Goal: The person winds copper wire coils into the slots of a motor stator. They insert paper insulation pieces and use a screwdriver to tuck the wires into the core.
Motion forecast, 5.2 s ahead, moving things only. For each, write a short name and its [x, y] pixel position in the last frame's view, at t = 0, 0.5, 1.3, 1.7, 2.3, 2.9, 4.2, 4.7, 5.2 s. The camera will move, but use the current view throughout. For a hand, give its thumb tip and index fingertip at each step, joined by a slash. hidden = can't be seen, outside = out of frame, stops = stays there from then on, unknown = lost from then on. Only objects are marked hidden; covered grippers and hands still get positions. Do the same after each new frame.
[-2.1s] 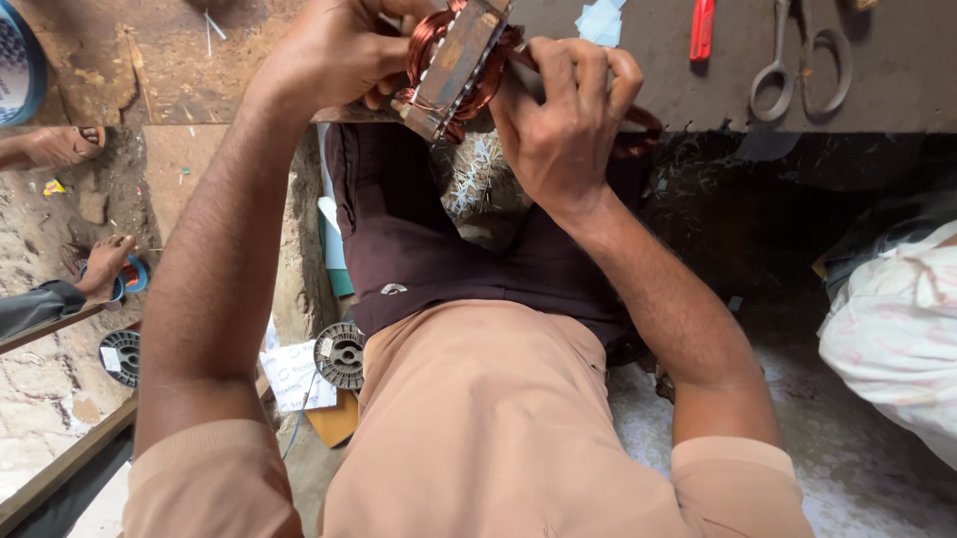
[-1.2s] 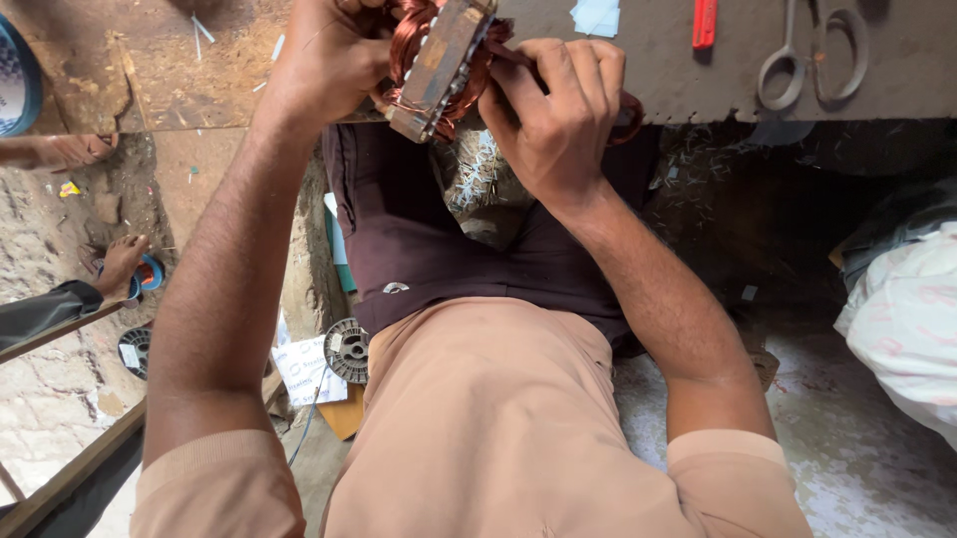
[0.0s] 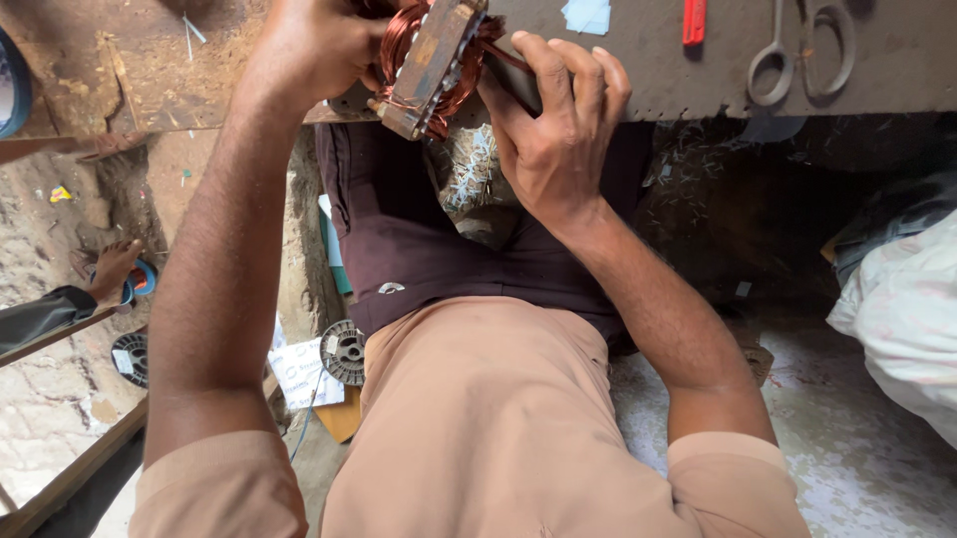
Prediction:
motor stator with copper windings: [434, 63] [434, 62] [425, 63] [425, 63] [454, 66] [455, 66] [423, 61] [447, 54] [460, 38]
long copper wire coil loop: [511, 72] [543, 99] [538, 105] [538, 105] [595, 96] [600, 91] [559, 94] [382, 39] [518, 145]
small pale blue insulation paper: hidden [586, 24] [546, 218] [524, 250] hidden hidden hidden hidden hidden
left hand: [416, 24]/[417, 15] [410, 21]/outside [530, 217]/[538, 194] [511, 251]/[507, 238] [384, 41]/[372, 28] [413, 30]/[409, 19] [390, 20]/[382, 3] outside [408, 20]/outside
right hand: [491, 97]/[484, 77] [601, 56]/[605, 18] [551, 227]/[564, 202] [530, 248]/[540, 236] [492, 96]/[500, 90] [489, 86]/[500, 83] [479, 125]/[473, 95] [447, 106]/[453, 86] [527, 90]/[545, 57]

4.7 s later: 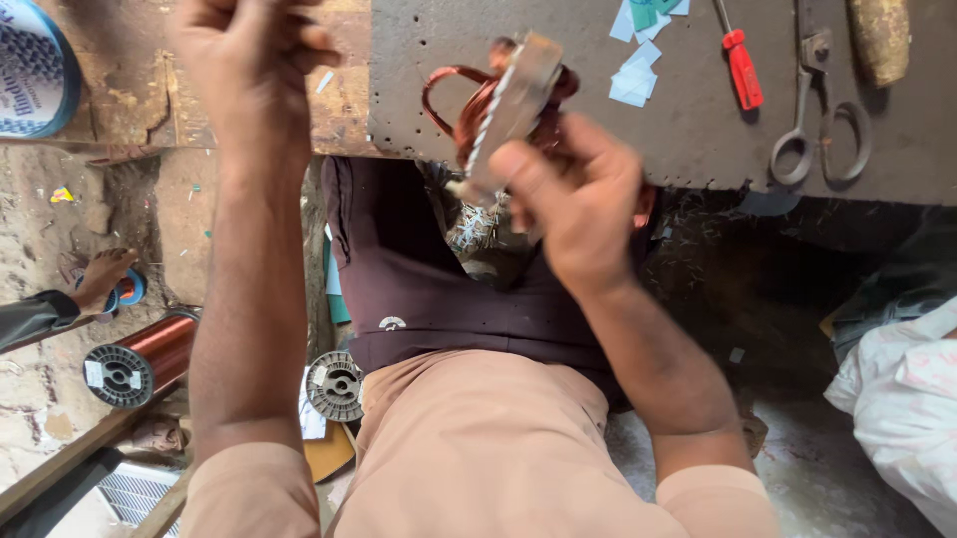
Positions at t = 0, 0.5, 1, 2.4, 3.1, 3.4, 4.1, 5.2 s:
long copper wire coil loop: [449, 93] [554, 197] [537, 197] [528, 199] [545, 217] [547, 224] [563, 223] [563, 223]
small pale blue insulation paper: hidden hidden hidden hidden hidden hidden [620, 185] [628, 93]
pile of pale blue insulation papers: [634, 78] [634, 78] [634, 78] [634, 78] [634, 78] [634, 78] [634, 78] [659, 45]
left hand: outside [470, 77]/[495, 48] [467, 103]/[477, 91] [480, 108]/[480, 88] [490, 93]/[504, 70] [495, 92]/[506, 72] [556, 241]/[556, 213] [659, 424]/[667, 424]
right hand: [502, 157]/[506, 140] [571, 148]/[591, 122] [547, 159]/[551, 142] [542, 162]/[541, 141] [587, 219]/[590, 203] [635, 192]/[644, 181] [630, 193]/[641, 179] [635, 112]/[639, 103]

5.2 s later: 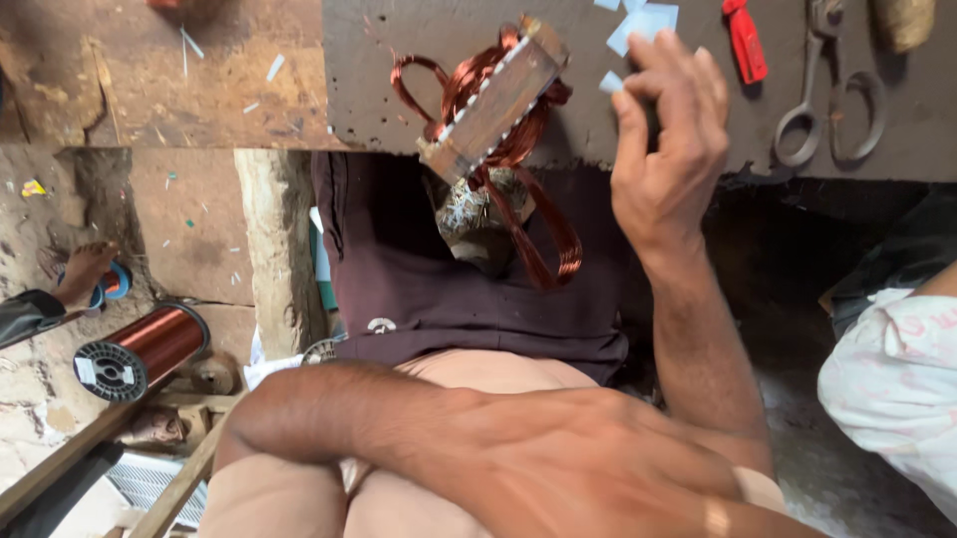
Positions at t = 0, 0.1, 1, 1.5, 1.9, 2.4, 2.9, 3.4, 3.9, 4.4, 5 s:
long copper wire coil loop: [538, 227] [538, 227] [517, 239] [516, 241] [511, 242] stops
small pale blue insulation paper: [612, 82] [600, 103] hidden hidden hidden hidden hidden hidden hidden hidden hidden
left hand: [638, 465]/[647, 465] [649, 485]/[661, 482] [441, 25]/[444, 15] [463, 72]/[455, 56] [464, 77]/[451, 69] [468, 77]/[451, 69] [463, 75]/[450, 67] [465, 74]/[447, 66] [458, 73]/[442, 68] stops
right hand: [621, 103]/[624, 94] [609, 121]/[616, 110] [511, 160]/[532, 162] [509, 163]/[530, 161] [505, 160]/[524, 159] [501, 163]/[523, 160] [496, 163]/[523, 161] [496, 161]/[519, 160] [499, 157]/[519, 159] [495, 164]/[518, 163] [505, 162]/[518, 159]

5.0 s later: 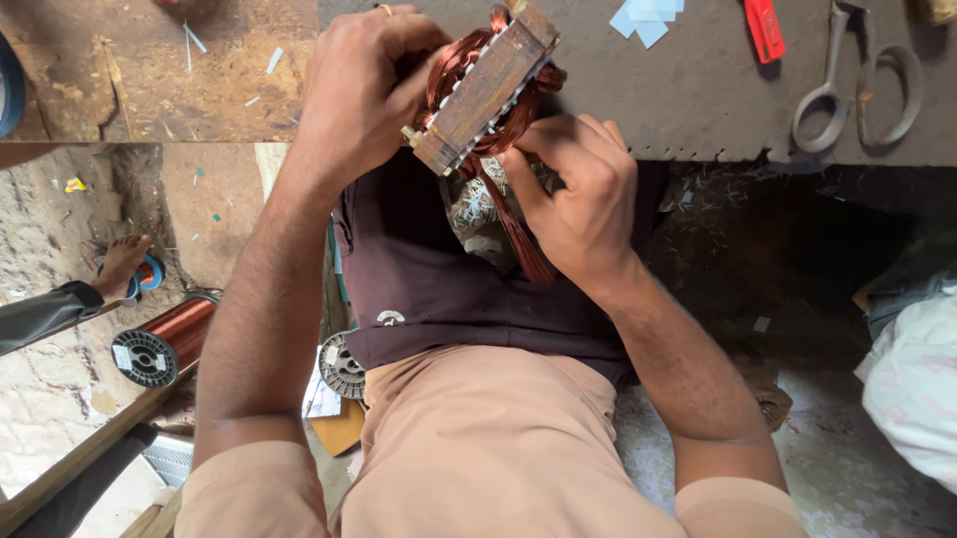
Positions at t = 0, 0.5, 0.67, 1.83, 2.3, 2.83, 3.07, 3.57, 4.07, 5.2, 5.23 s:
motor stator with copper windings: [483, 90] [485, 89] [487, 90] [503, 106] [464, 86] [454, 105] [449, 83] stops
long copper wire coil loop: [514, 229] [515, 226] [510, 225] [525, 207] [549, 154] [599, 159] [613, 145] [608, 149] [625, 180] hidden hidden
left hand: [455, 55]/[444, 55] [459, 49]/[447, 54] [456, 57]/[455, 50] [568, 58]/[498, 36] outside/[418, 22] [424, 97]/[381, 19] [432, 19]/outside [426, 4]/outside [750, 171]/[742, 150] [774, 72]/[741, 54] [767, 67]/[736, 50]
right hand: [506, 149]/[520, 146] [506, 150]/[521, 145] [509, 173]/[510, 151] [567, 235]/[548, 224] [637, 223]/[621, 220] [703, 227]/[713, 208] [734, 205]/[747, 199] [711, 207]/[722, 197] [739, 187]/[756, 174] [644, 90]/[643, 56] [638, 85]/[634, 57]

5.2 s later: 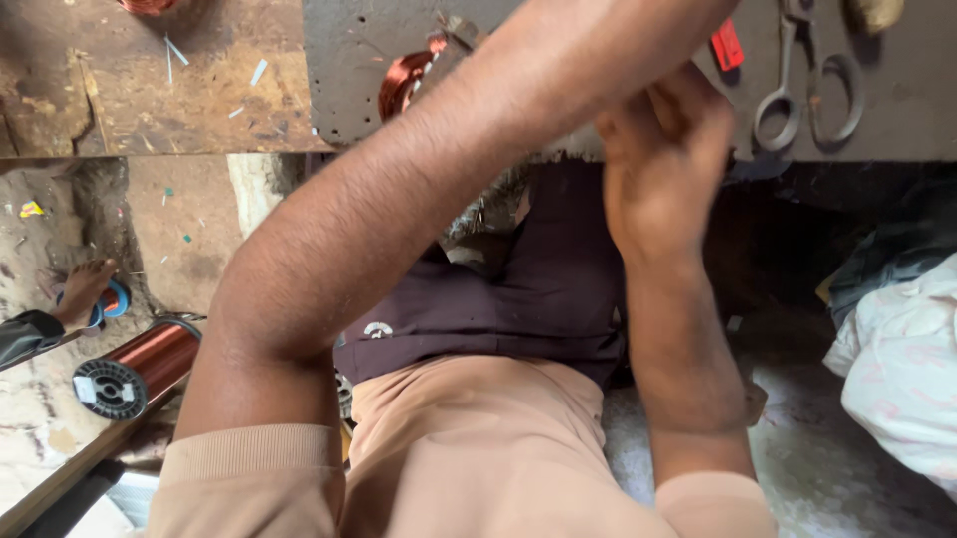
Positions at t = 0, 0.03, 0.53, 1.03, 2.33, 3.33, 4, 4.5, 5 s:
motor stator with copper windings: [426, 63] [426, 63] [426, 63] [443, 105] [450, 100] [444, 106] [440, 110] [440, 117] [435, 109]
long copper wire coil loop: hidden hidden [645, 79] [536, 149] [544, 110] [530, 99] [530, 92] stops
left hand: [733, 72]/[703, 56] [727, 67]/[698, 52] [705, 32]/[681, 28] [354, 4]/[356, 22] [429, 94]/[435, 85] [376, 81]/[396, 62] [374, 67]/[369, 50] unknown
right hand: [619, 89]/[616, 58] [613, 84]/[608, 59] [599, 94]/[598, 52] [480, 145]/[489, 149] [481, 138]/[497, 128] [484, 142]/[494, 129] [498, 131]/[503, 119] [480, 122]/[491, 118] [488, 147]/[491, 136]

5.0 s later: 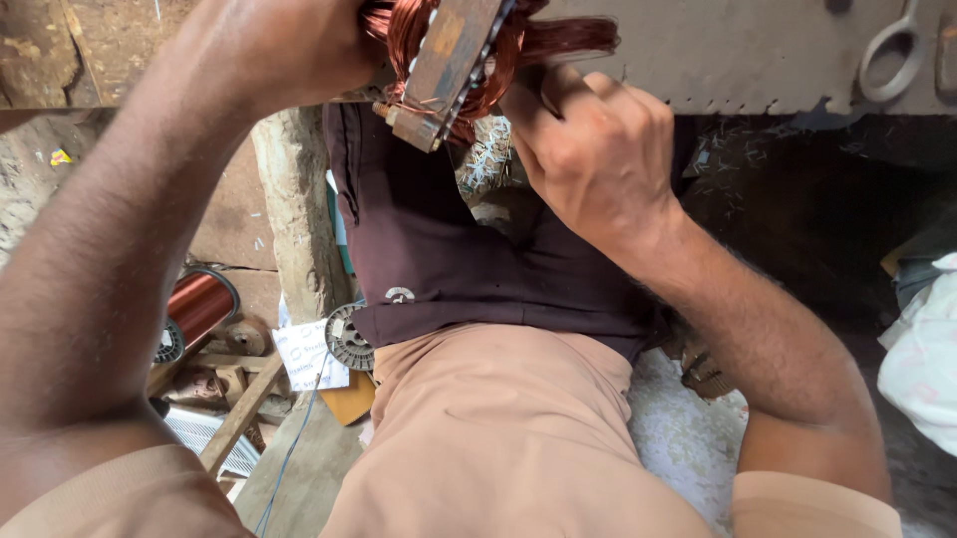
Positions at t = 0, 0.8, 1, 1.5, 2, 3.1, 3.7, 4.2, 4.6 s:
motor stator with copper windings: [452, 60] [450, 62] [459, 62] [454, 50] [490, 39] [464, 43] [466, 43] [459, 44] [463, 51]
long copper wire coil loop: [568, 36] [551, 11] [560, 25] [556, 9] outside [523, 158] [540, 121] [511, 169] [515, 174]
right hand: [514, 106]/[517, 93] [500, 51]/[537, 77] [510, 50]/[524, 65] [546, 93]/[539, 44] [541, 81]/[511, 53] [543, 78]/[549, 51] [577, 117]/[582, 88] [510, 87]/[516, 77] [511, 93]/[516, 81]

